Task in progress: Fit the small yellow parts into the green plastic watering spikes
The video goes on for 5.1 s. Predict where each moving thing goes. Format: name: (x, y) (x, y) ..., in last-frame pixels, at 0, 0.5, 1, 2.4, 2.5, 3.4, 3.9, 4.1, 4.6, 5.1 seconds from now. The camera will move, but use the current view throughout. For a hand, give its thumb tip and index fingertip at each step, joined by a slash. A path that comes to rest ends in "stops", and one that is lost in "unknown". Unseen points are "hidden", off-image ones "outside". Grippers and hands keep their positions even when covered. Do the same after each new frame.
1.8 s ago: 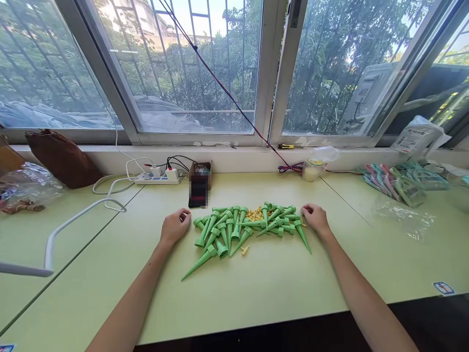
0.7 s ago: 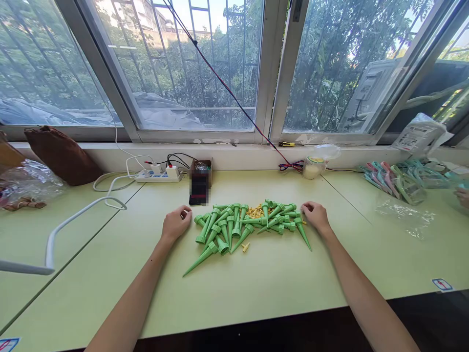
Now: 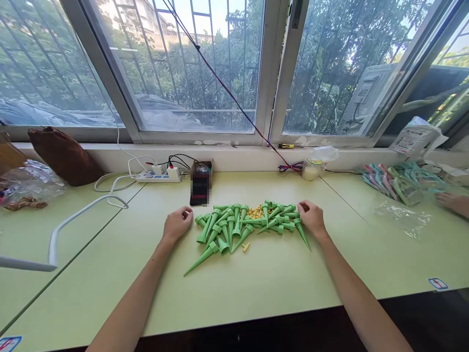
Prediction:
green plastic watering spike: (256, 222) (256, 223) (256, 224) (274, 212) (274, 212) (273, 213) (271, 211) (261, 220) (254, 231) (250, 239)
left hand: (191, 214)/(193, 215) (191, 215)/(193, 215) (193, 215)/(194, 216) (199, 211)/(200, 213) (199, 211)/(201, 213) (211, 216)/(215, 216) (239, 221)/(240, 225) (248, 235)/(249, 230) (250, 239)/(251, 232) (247, 243)/(252, 234)
right hand: (299, 205)/(297, 207) (247, 230)/(244, 224) (263, 229)/(250, 229) (274, 205)/(267, 212) (274, 205)/(267, 211) (276, 206)/(267, 210) (265, 213)/(264, 208) (257, 222)/(255, 214) (252, 231)/(249, 225) (250, 237)/(245, 233)

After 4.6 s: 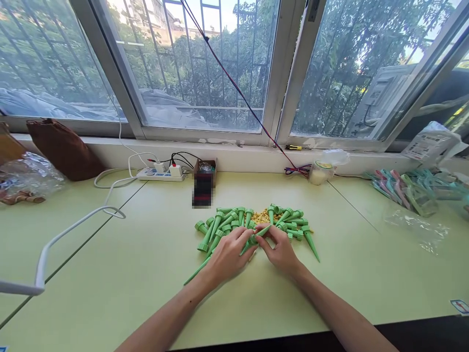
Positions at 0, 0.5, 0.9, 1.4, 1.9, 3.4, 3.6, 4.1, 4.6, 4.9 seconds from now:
green plastic watering spike: (259, 236) (253, 243) (253, 245) (243, 235) (246, 237) (244, 230) (243, 228) (246, 231) (242, 227) (243, 226)
small yellow plastic valve: (252, 257) (252, 257) (252, 257) (252, 257) (251, 254) (255, 238) (255, 240) (255, 239) (258, 232) (260, 230)
left hand: (255, 245)/(256, 237) (252, 249)/(257, 239) (251, 251)/(258, 241) (244, 239)/(244, 235) (246, 243)/(246, 238) (246, 238)/(245, 235) (246, 236)/(246, 233) (249, 238)/(247, 233) (248, 231)/(248, 225) (248, 229)/(251, 232)
right hand: (258, 237)/(255, 230) (255, 244)/(250, 239) (256, 247)/(250, 242) (256, 249)/(253, 253) (255, 258)/(250, 265) (257, 240)/(256, 247) (257, 242)/(255, 249) (259, 238)/(255, 243) (264, 233)/(258, 232) (262, 233)/(260, 232)

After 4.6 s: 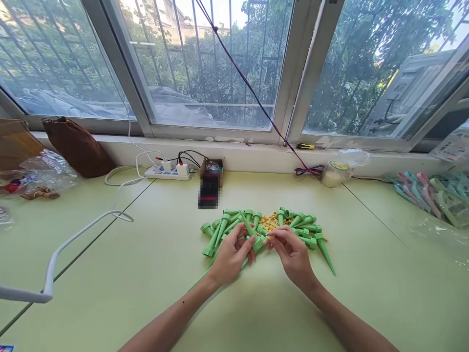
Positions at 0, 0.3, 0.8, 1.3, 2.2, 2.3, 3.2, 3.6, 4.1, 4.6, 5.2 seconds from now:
green plastic watering spike: (250, 231) (251, 230) (251, 230) (251, 230) (254, 236) (254, 236) (254, 235) (254, 235) (257, 240) (258, 243) (255, 238)
left hand: (256, 236)/(256, 229) (257, 234)/(259, 236) (257, 234)/(252, 240) (258, 235)/(254, 239) (259, 239)/(254, 243) (260, 241)/(254, 244) (259, 243)/(255, 242) (259, 243)/(254, 243) (259, 248)/(257, 245) (258, 249)/(260, 245) (258, 243)/(256, 242)
right hand: (273, 239)/(267, 237) (272, 239)/(269, 237) (271, 239)/(269, 236) (270, 241)/(266, 238) (270, 240)/(267, 239) (270, 240)/(267, 239) (268, 240)/(263, 239) (266, 243)/(258, 239) (265, 241)/(262, 245) (265, 239)/(264, 250) (264, 244)/(263, 241)

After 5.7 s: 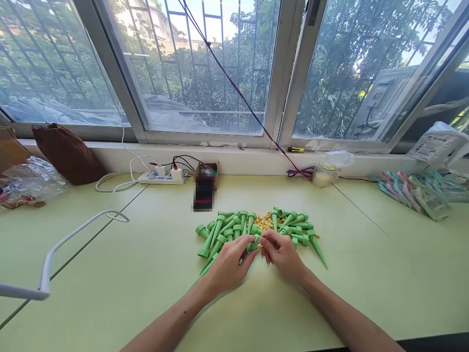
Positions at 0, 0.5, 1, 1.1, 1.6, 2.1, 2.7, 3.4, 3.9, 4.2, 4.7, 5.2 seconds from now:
green plastic watering spike: (254, 244) (251, 236) (254, 241) (256, 243) (257, 243) (256, 242) (251, 222) (249, 227) (254, 235) (258, 238) (252, 231) (251, 230)
small yellow plastic valve: (260, 245) (258, 239) (261, 242) hidden hidden hidden (259, 227) (256, 235) (261, 236) stops
left hand: (254, 250)/(257, 245) (253, 243)/(251, 242) (254, 247)/(257, 245) (255, 249)/(259, 246) (256, 248)/(261, 246) (254, 247)/(259, 246) (255, 227)/(254, 226) (250, 232)/(250, 231) (256, 240)/(258, 241) (258, 243)/(262, 240) (257, 235)/(254, 235) (258, 235)/(253, 235)
right hand: (261, 239)/(261, 247) (260, 241)/(254, 236) (261, 238)/(261, 250) (261, 237)/(266, 253) (260, 236)/(266, 253) (260, 239)/(261, 240) (261, 231)/(258, 227) (258, 238)/(254, 238) (260, 231)/(272, 246) (262, 232)/(265, 239) (266, 231)/(260, 226) (263, 234)/(256, 232)

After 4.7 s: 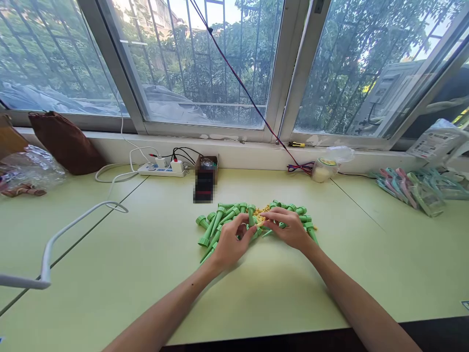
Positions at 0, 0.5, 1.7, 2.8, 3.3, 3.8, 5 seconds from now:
green plastic watering spike: (251, 222) (250, 221) (245, 214) (256, 229) (250, 215) (253, 221) (245, 213)
right hand: (264, 223)/(259, 217) (262, 226)/(254, 223) (257, 227)/(256, 223) (260, 223)/(269, 234) (257, 226)/(262, 235) (259, 225)/(268, 238) (255, 228)/(252, 224)

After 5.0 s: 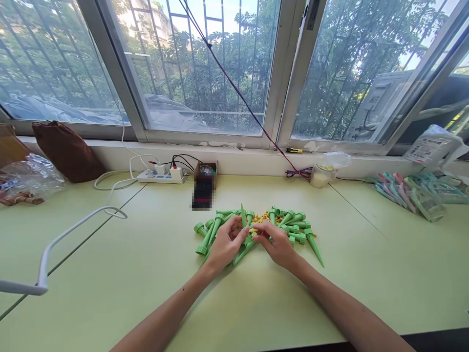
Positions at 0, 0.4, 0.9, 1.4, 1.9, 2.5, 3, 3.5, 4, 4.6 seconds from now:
green plastic watering spike: (244, 220) (246, 220) (250, 229) (253, 233) (254, 236) (252, 234) (253, 235) (255, 238) (258, 240) (259, 243)
left hand: (252, 226)/(248, 225) (253, 229)/(249, 227) (255, 235)/(250, 234) (253, 238)/(257, 233) (249, 235)/(260, 232) (252, 227)/(244, 251) (253, 227)/(252, 253) (256, 230)/(253, 254) (256, 233)/(253, 253) (260, 241)/(253, 254)
right hand: (254, 235)/(251, 232) (255, 236)/(252, 233) (257, 232)/(260, 244) (259, 230)/(266, 243) (260, 227)/(263, 238) (259, 230)/(258, 238) (259, 229)/(258, 235) (259, 228)/(260, 235) stops

